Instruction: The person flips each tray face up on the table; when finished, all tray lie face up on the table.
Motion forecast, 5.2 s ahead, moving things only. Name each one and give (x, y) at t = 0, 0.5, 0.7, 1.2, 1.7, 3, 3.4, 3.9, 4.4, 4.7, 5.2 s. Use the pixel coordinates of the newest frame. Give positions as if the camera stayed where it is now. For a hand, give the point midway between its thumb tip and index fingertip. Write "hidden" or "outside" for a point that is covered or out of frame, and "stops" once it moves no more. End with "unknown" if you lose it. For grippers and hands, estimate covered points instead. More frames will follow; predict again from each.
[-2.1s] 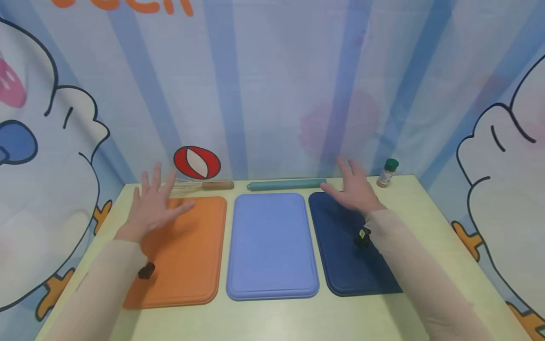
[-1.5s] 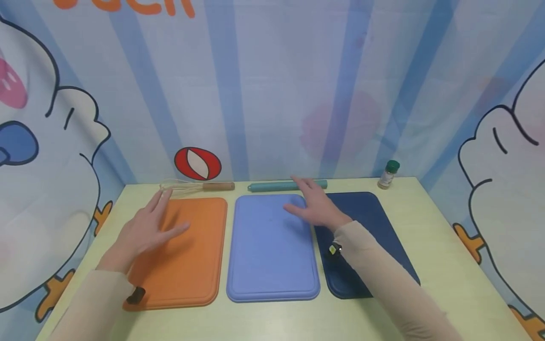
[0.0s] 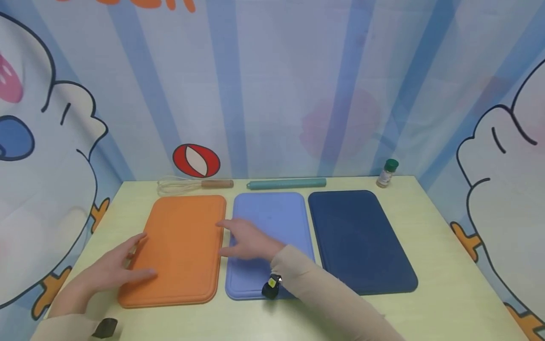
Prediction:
left hand: (162, 245) (159, 252) (158, 255) (159, 261) (158, 263) (159, 260) stops
right hand: (221, 232) (216, 239) (216, 240) (213, 241) (212, 237) (214, 229) (216, 230) (219, 230) (217, 228) stops

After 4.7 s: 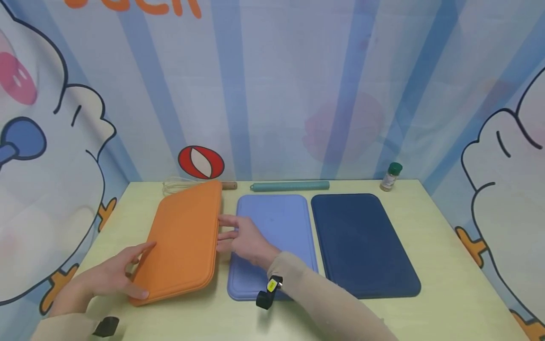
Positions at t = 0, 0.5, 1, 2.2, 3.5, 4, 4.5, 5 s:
orange tray: (182, 241) (184, 240) (184, 239) (183, 238) (181, 234) (183, 232) (180, 233) (177, 231)
left hand: (162, 258) (165, 258) (187, 243) (210, 237) (206, 225) (203, 222) (200, 226) (194, 221)
right hand: (220, 227) (221, 225) (219, 222) (212, 219) (205, 209) (202, 210) stops

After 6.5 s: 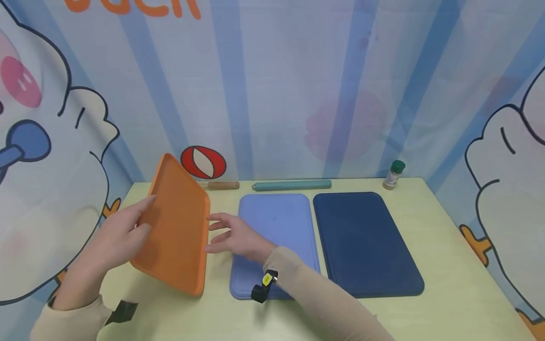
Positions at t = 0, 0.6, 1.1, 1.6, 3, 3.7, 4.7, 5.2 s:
orange tray: (176, 223) (173, 221) (171, 217) (170, 218) (176, 228) (179, 237) (181, 241) (180, 244)
left hand: (162, 204) (150, 204) (140, 206) (138, 212) (149, 226) (155, 235) (157, 240) (157, 242)
right hand: (210, 228) (211, 239) (212, 237) (218, 236) (222, 237) (223, 243) (223, 246) (222, 249)

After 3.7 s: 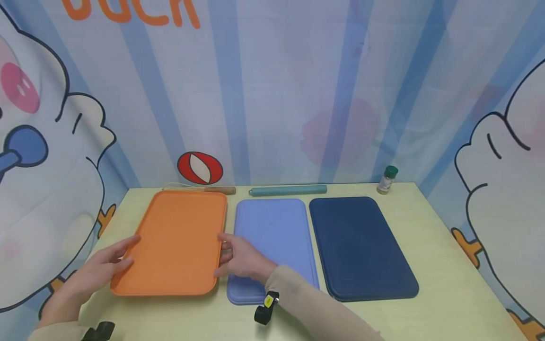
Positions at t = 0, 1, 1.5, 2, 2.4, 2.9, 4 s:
right hand: (219, 248) (219, 251) (219, 253) (219, 253) (219, 256) (220, 260) (226, 248)

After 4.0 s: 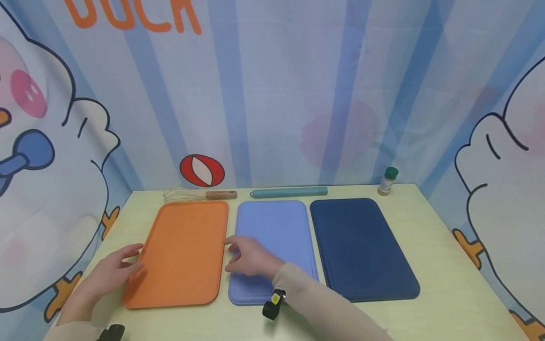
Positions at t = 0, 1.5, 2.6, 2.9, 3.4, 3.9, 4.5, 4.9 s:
left hand: (155, 247) (219, 244) (248, 247) (248, 248) (248, 249) (250, 255) stops
right hand: (227, 250) (287, 228) (299, 222) (298, 222) (300, 219) stops

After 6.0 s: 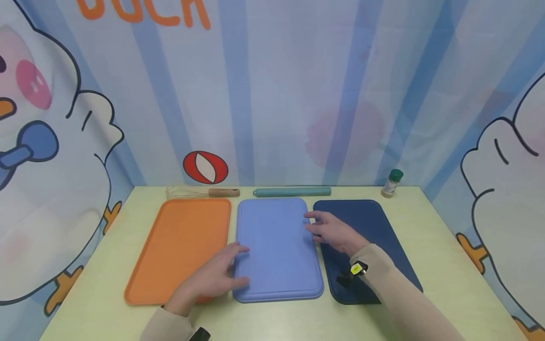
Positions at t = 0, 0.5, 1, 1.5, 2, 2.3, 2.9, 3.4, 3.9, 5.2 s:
light blue tray: (276, 248) (276, 248) (276, 248) (277, 244) (277, 242) (276, 242) (277, 240) (277, 239) (278, 238) (277, 234)
left hand: (251, 258) (252, 257) (253, 256) (253, 255) (255, 254) (255, 253) (257, 253) (257, 253) (258, 253) (262, 253)
right hand: (302, 217) (301, 217) (306, 215) (308, 212) (309, 212) (308, 212) (306, 209) (306, 206) (306, 204) (298, 193)

